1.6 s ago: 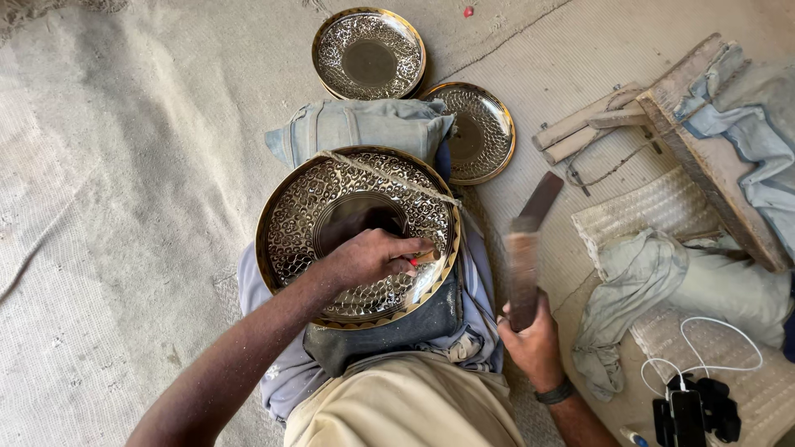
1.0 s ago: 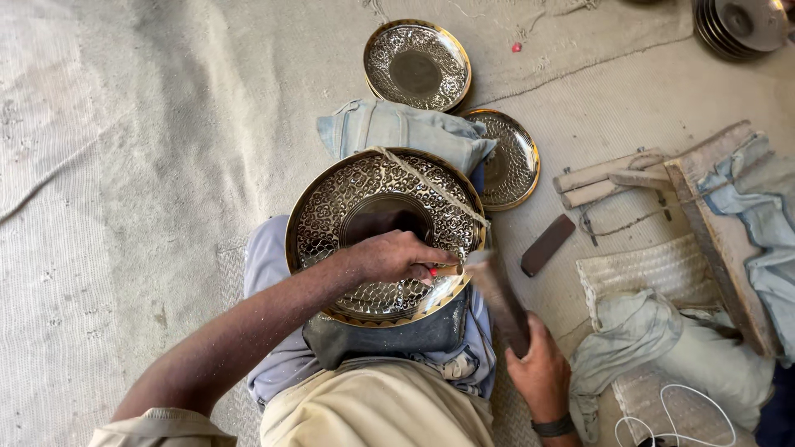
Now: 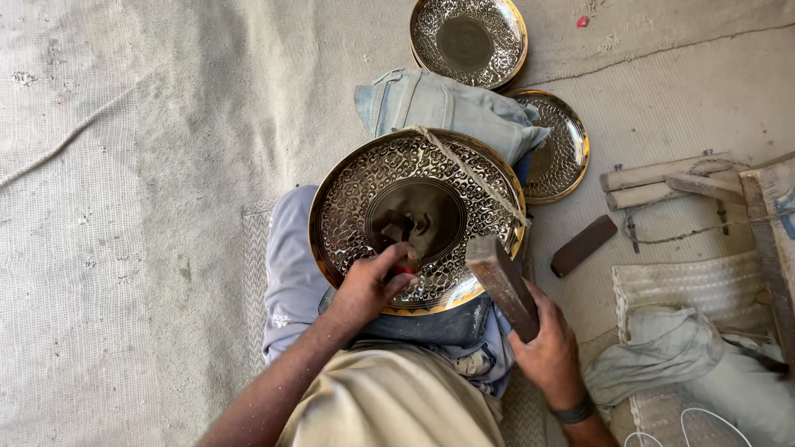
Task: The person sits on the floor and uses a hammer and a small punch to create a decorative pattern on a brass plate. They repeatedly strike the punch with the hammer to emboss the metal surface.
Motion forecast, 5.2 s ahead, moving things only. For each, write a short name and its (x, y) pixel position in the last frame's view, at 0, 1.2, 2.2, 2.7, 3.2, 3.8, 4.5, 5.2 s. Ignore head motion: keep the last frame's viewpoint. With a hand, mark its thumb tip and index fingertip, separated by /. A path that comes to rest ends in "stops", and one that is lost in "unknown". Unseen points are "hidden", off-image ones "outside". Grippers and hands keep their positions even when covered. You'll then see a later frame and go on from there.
wooden mallet stick: (507, 292) (494, 275) (502, 281) (527, 274) (504, 288) (499, 287) (510, 276) (542, 283)
small punch tool: (406, 263) (414, 260) (422, 262) stops
right hand: (512, 323)/(530, 287) (530, 311)/(533, 262) (533, 323)/(540, 272) (533, 322)/(547, 276) (528, 332)/(542, 282) (522, 329)/(537, 282) (527, 322)/(543, 278) (517, 327)/(529, 287)

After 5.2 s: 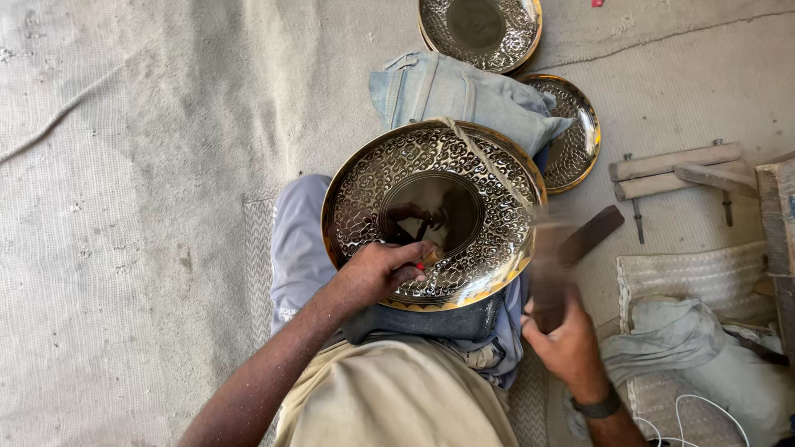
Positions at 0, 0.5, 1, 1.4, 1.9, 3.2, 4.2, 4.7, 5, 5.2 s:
wooden mallet stick: (549, 278) (519, 273) (496, 286) (492, 279) (537, 275) (586, 272) hidden hidden hidden hidden
small punch tool: (430, 257) (433, 258) (429, 259) (425, 255) (432, 258) (376, 219) (462, 74) (461, 94) (458, 74) (369, 110)
left hand: (422, 279)/(435, 248) (420, 275)/(437, 248) (419, 275)/(436, 247) (425, 277)/(433, 251) (422, 274)/(434, 245) (384, 237)/(382, 218) (452, 101)/(462, 64) (450, 116)/(458, 79) (451, 105)/(452, 64) (365, 144)/(371, 101)
right hand: (523, 321)/(535, 282) (530, 315)/(545, 276) (522, 326)/(539, 281) (522, 318)/(538, 281) (527, 323)/(546, 283) (549, 308)/(581, 283) (548, 238)/(552, 234) (548, 247)/(549, 243) (536, 271)/(541, 256) (543, 323)/(553, 303)

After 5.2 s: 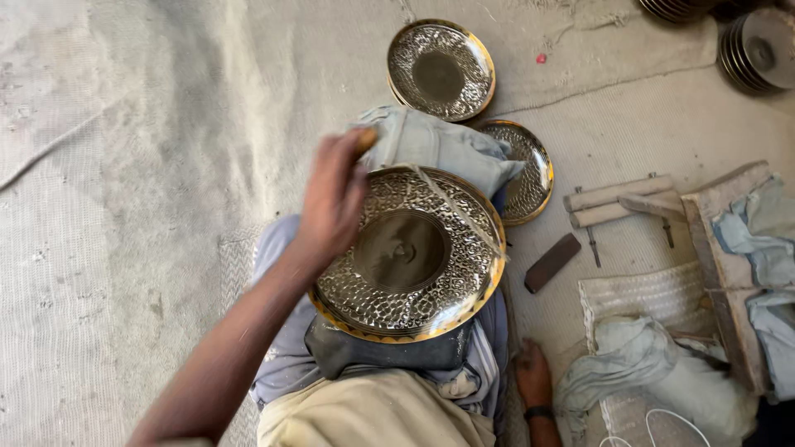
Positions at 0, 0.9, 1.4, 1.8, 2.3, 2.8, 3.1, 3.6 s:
wooden mallet stick: hidden (515, 254) (551, 293) (539, 306) (556, 278) (510, 301) (526, 317) (530, 320)
small punch tool: (364, 140) (308, 219) (339, 238) (402, 275) (421, 278) stops
left hand: (360, 167)/(366, 133) (319, 228)/(311, 217) (338, 251)/(336, 233) (411, 294)/(404, 268) (421, 300)/(425, 269) (423, 301)/(427, 270) stops
right hand: (515, 351)/(523, 331) (490, 276)/(512, 262) (499, 330)/(521, 313) (508, 347)/(532, 320) (517, 318)/(548, 262) (533, 344)/(528, 277) (552, 347)/(519, 286) (553, 351)/(523, 285)

